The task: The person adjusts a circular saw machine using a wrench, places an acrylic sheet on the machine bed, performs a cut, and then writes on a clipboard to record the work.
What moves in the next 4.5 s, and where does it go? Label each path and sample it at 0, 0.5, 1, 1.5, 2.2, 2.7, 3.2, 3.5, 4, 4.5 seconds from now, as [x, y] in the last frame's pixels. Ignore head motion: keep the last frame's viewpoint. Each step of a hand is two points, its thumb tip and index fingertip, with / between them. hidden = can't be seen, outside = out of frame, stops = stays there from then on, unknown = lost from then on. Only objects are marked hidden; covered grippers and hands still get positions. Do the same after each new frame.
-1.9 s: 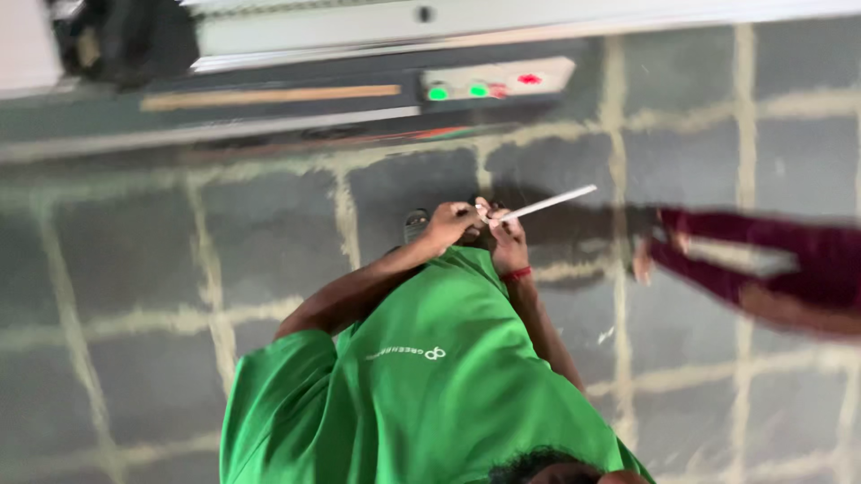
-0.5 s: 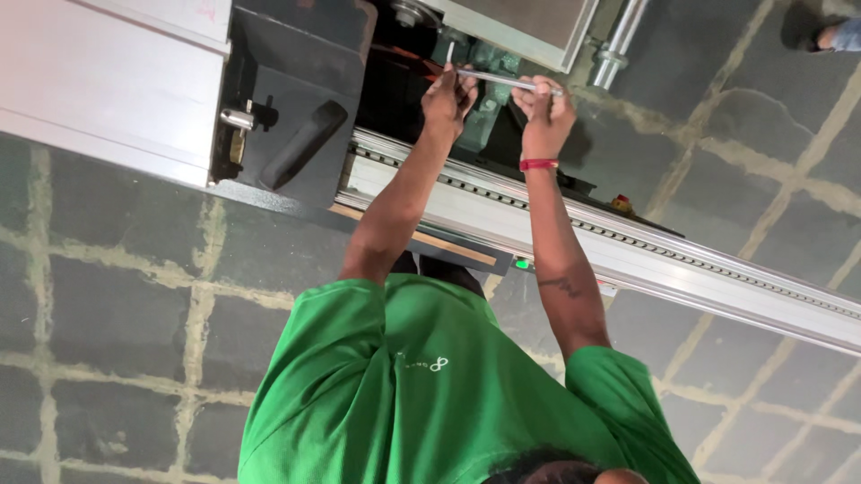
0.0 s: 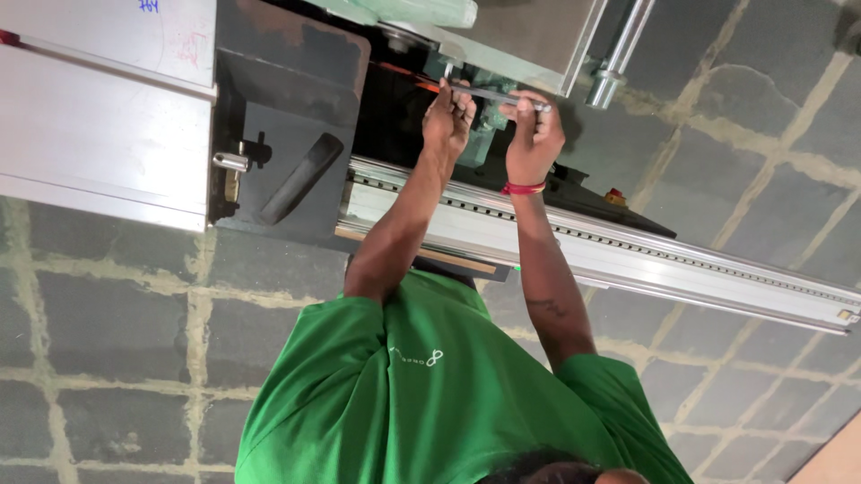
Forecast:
L-shaped metal hex wrench: [491, 94] [497, 85] [482, 82] [481, 90] [148, 121] [111, 122] [249, 169] [325, 196] [442, 236] [442, 236]
aluminium sliding saw table with black handle: [114, 114] [114, 114] [114, 114] [114, 114] [144, 129] [185, 104] [180, 127] [299, 96] [392, 176] [548, 222]
left hand: [441, 83]/[458, 85] [444, 77]/[459, 77] [438, 74]/[456, 74] [446, 86]/[462, 87] [167, 154]/[180, 159] [107, 147]/[81, 140] [310, 342]/[310, 346] [389, 385]/[375, 384] [448, 321]/[448, 323] [497, 333]/[493, 333]
right hand: [526, 102]/[520, 95] [536, 98]/[526, 85] [610, 53]/outside [509, 95]/[503, 84] [255, 251]/[230, 219] [259, 239]/[258, 209] [282, 236]/[277, 206] [378, 223]/[386, 194] [504, 278]/[512, 260] [677, 315]/[689, 306]

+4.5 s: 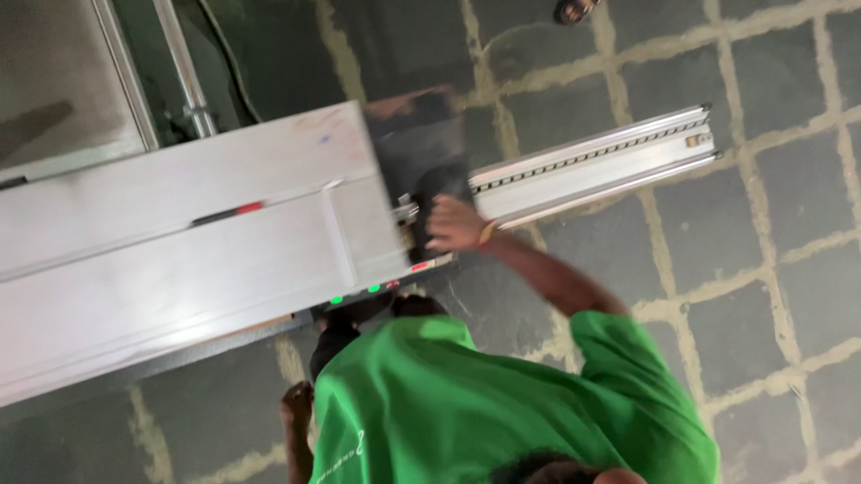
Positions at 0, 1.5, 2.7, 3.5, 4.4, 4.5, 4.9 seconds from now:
aluminium sliding saw table with black handle: [202, 242] [207, 457] [334, 313] [271, 254] stops
acrylic sheet with printed beige film: hidden outside outside [90, 373] outside outside outside
left hand: [308, 371]/[312, 374] outside outside [288, 360]/[283, 353] [247, 413]/[262, 388] [278, 378]/[288, 369] [153, 406]/[144, 410]
right hand: [432, 246]/[438, 231] [304, 472]/[286, 458] [267, 344]/[257, 311] [232, 250]/[208, 218] [230, 313]/[193, 312] [226, 314]/[199, 310] [193, 341]/[161, 318]

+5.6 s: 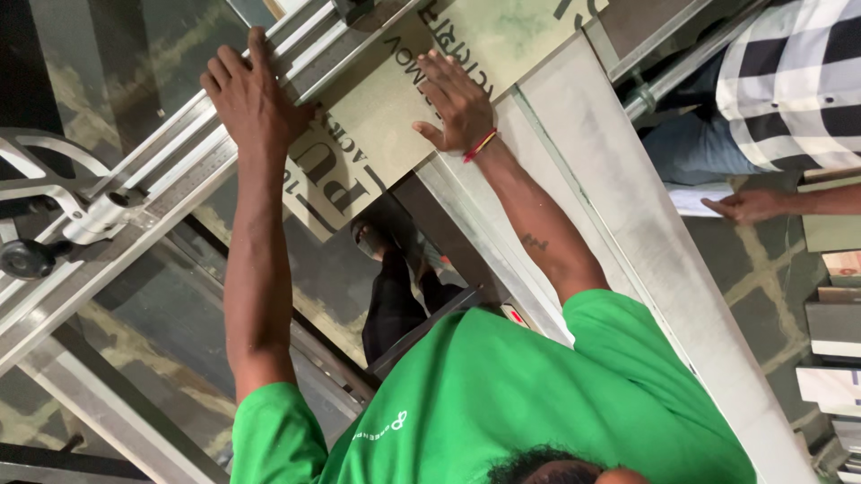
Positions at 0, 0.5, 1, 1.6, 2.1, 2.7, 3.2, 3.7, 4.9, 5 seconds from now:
aluminium sliding saw table with black handle: [592, 229] [601, 243] [602, 239] [653, 227] [677, 267] [703, 319] [676, 298] [662, 198] [701, 212] [701, 212]
acrylic sheet with printed beige film: [424, 87] [412, 88] [399, 96] [409, 90] [383, 75] [391, 74] [418, 87] [370, 43] [426, 107] [424, 109]
left hand: [308, 113]/[255, 33] [305, 99]/[246, 27] [300, 88]/[241, 27] [330, 79]/[272, 22] [291, 72]/[237, 45] [292, 86]/[227, 33] [375, 191]/[358, 139] [328, 153]/[345, 109] [376, 195]/[378, 151] [377, 196]/[373, 148]
right hand: [412, 123]/[424, 88] [403, 122]/[416, 77] [406, 146]/[405, 78] [409, 180]/[389, 103] [461, 193]/[475, 139] [604, 225]/[631, 206] [614, 223]/[641, 207] [568, 152]/[587, 128] [558, 138]/[572, 112] [559, 137]/[572, 112]

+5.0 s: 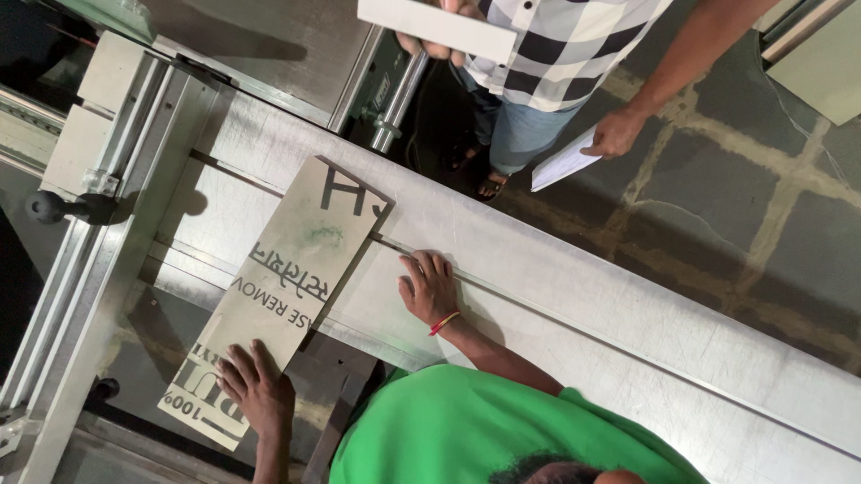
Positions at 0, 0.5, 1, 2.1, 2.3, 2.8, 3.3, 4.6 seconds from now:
aluminium sliding saw table with black handle: [552, 309] [552, 309] [552, 309] [503, 307] [509, 290] [562, 304] [450, 294] [528, 325]
left hand: [272, 372]/[253, 340] [286, 373]/[251, 341] [284, 372]/[249, 341] [326, 372]/[303, 343] [355, 398]/[346, 378] [366, 389]/[338, 376] [220, 225]/[192, 216] [386, 404]/[380, 400]
right hand: [400, 280]/[403, 257] [399, 280]/[401, 258] [396, 280]/[399, 258] [402, 276]/[403, 255] [404, 273]/[403, 251] [499, 364]/[511, 339] [426, 399]/[458, 382] outside

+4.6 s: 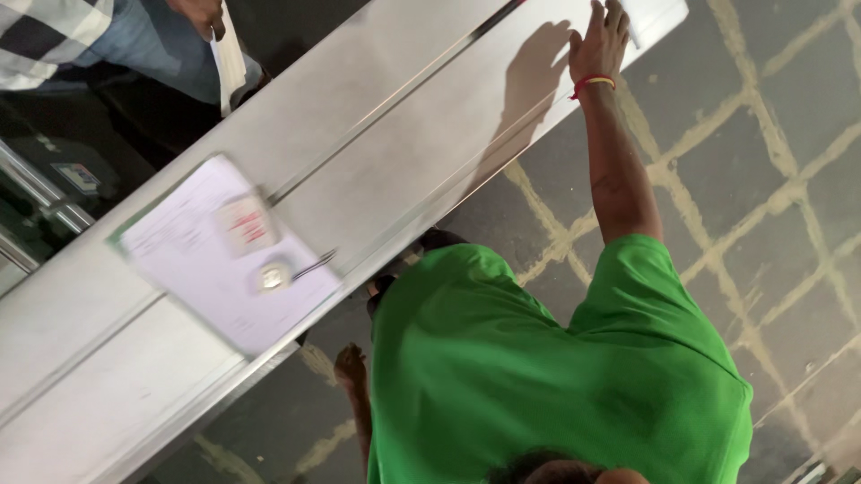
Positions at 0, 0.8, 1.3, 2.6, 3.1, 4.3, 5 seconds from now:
L-shaped metal hex wrench: [632, 27] [468, 144] [499, 226] [82, 377] outside outside outside
aluminium sliding saw table with black handle: [336, 161] [242, 256] [186, 358] outside outside stops
left hand: [350, 334]/[352, 335] [442, 207]/[433, 196] [326, 239]/[297, 225] outside [8, 375]/[27, 361] [10, 331]/[16, 318] [35, 318]/[33, 310]
right hand: [575, 34]/[595, 2] [479, 125]/[480, 77] [464, 226]/[446, 218] [87, 380]/[90, 377] outside outside outside

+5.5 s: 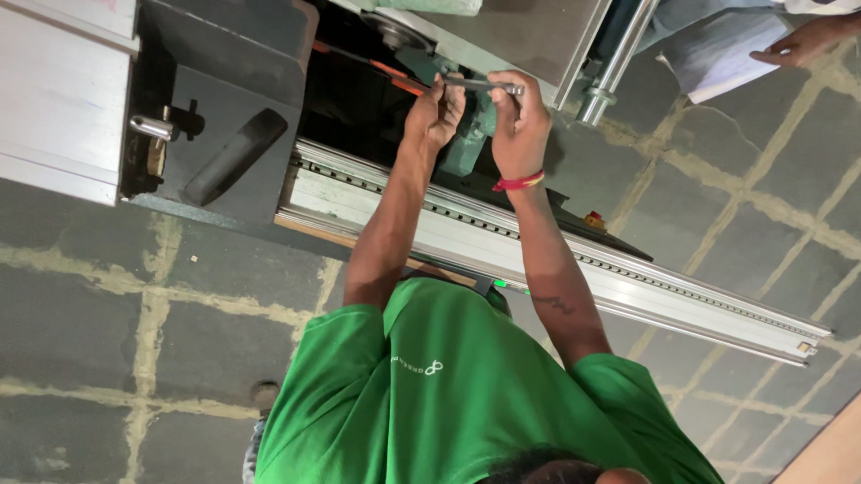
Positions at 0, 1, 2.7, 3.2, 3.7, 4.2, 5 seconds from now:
L-shaped metal hex wrench: [479, 83] [463, 67] hidden hidden hidden [362, 253] [362, 253]
aluminium sliding saw table with black handle: [70, 101] [70, 101] [111, 126] [114, 115] [163, 94] [339, 175] [643, 279]
left hand: [433, 78]/[452, 78] [437, 68]/[449, 70] [43, 213]/[6, 213] [368, 392]/[358, 386] [411, 425]/[400, 426] [420, 380]/[411, 374] [523, 369]/[513, 367]
right hand: [498, 88]/[498, 77] [571, 21]/outside [195, 226]/[192, 194] [196, 225]/[199, 191] [263, 236]/[265, 205] [443, 283]/[451, 266] [750, 368]/[750, 366]

